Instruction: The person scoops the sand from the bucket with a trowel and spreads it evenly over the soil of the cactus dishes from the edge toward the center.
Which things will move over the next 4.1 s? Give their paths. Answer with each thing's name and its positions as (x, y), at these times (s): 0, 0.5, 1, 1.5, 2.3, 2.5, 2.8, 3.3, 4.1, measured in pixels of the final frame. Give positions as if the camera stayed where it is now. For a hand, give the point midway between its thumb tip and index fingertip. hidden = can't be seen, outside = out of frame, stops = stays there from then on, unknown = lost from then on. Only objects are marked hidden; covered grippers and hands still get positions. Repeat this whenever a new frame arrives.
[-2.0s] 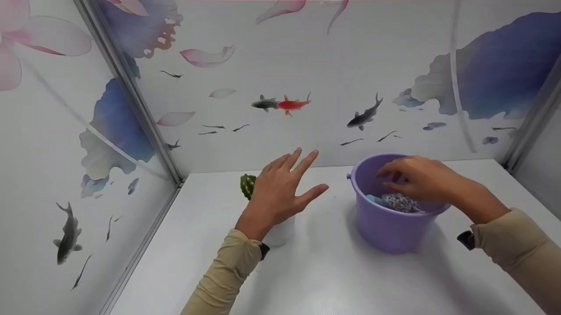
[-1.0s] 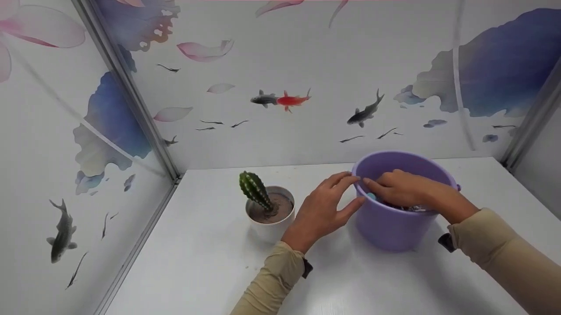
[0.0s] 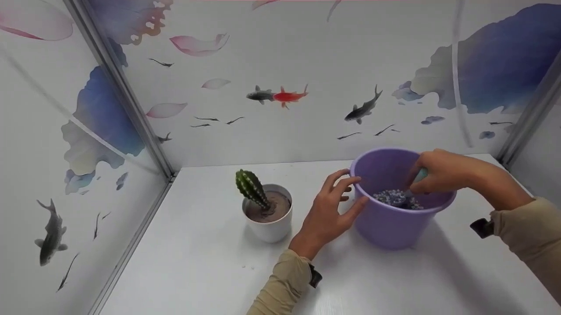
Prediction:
light blue trowel: (415, 182) (405, 194) (396, 196) (394, 199) (397, 202) (395, 200) (391, 199) (392, 195) (397, 185)
right hand: (410, 192) (422, 190) (415, 190) (406, 201) (404, 207) (402, 204) (400, 201) (402, 196) (412, 187)

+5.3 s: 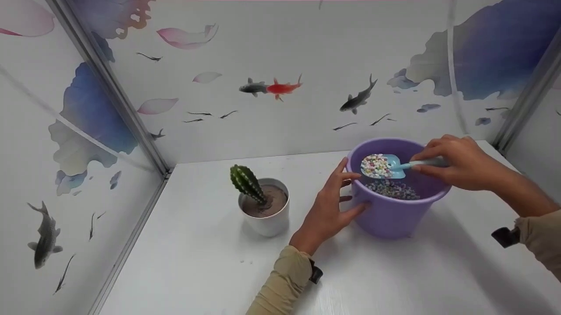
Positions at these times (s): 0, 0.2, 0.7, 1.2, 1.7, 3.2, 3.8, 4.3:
light blue trowel: (396, 166) (395, 164) (387, 163) (369, 165) (345, 173) (313, 177) (306, 181) (302, 182)
left hand: (364, 186) (365, 188) (358, 188) (340, 204) (315, 219) (263, 201) stops
right hand: (415, 170) (414, 168) (407, 167) (387, 167) (363, 174) (331, 177) (323, 179) (318, 180)

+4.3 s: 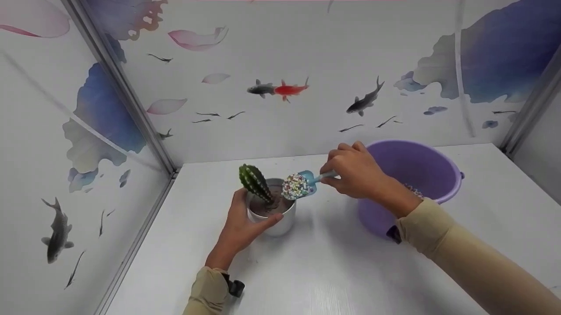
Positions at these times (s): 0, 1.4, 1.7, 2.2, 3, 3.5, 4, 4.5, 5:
light blue trowel: (309, 182) (307, 181) (306, 179) (308, 177) (307, 174) (305, 171) (304, 172) (299, 171) (299, 171)
right hand: (325, 181) (323, 179) (323, 177) (324, 175) (323, 170) (321, 167) (320, 167) stops

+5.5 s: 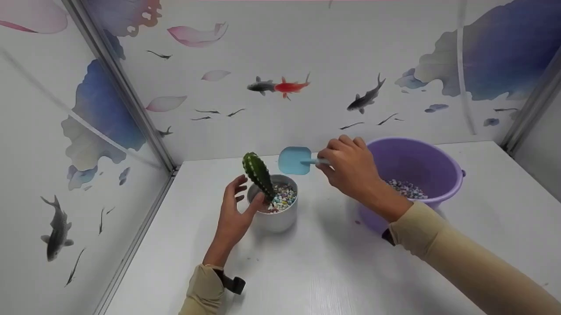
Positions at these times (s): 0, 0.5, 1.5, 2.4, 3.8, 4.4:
light blue trowel: (305, 161) (330, 149) (404, 156) (404, 177) (397, 188) (398, 189)
left hand: (258, 186) (245, 175) (317, 184) (371, 185) (376, 188) (376, 187)
right hand: (323, 163) (349, 153) (423, 158) (419, 170) (408, 192) (411, 192)

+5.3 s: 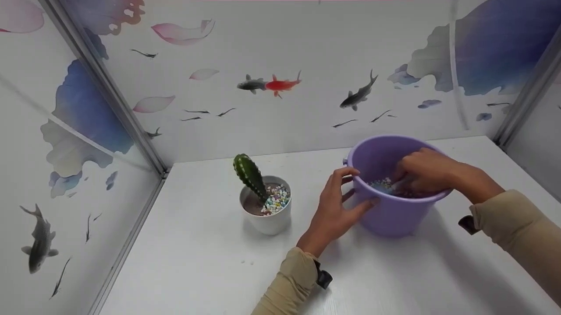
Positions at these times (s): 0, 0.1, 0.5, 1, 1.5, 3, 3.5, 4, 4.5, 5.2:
light blue trowel: (389, 186) (389, 186) (388, 184) (391, 181) (394, 178) (400, 165) (387, 162) (368, 164) (345, 168) (331, 167)
left hand: (370, 187) (370, 186) (370, 186) (370, 186) (370, 187) (371, 186) (366, 186) (351, 196) (325, 197) (243, 179)
right hand: (401, 191) (401, 189) (400, 184) (406, 182) (412, 178) (420, 170) (407, 166) (388, 166) (365, 170) (351, 168)

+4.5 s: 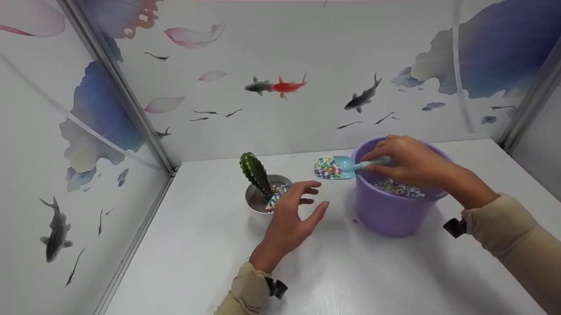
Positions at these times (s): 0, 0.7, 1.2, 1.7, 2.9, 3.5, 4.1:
light blue trowel: (348, 167) (334, 167) (321, 168) (312, 171) (306, 174) stops
left hand: (328, 195) (249, 176) (254, 183) (266, 192) (268, 196) stops
right hand: (367, 170) (354, 168) (341, 168) (331, 171) (323, 174) stops

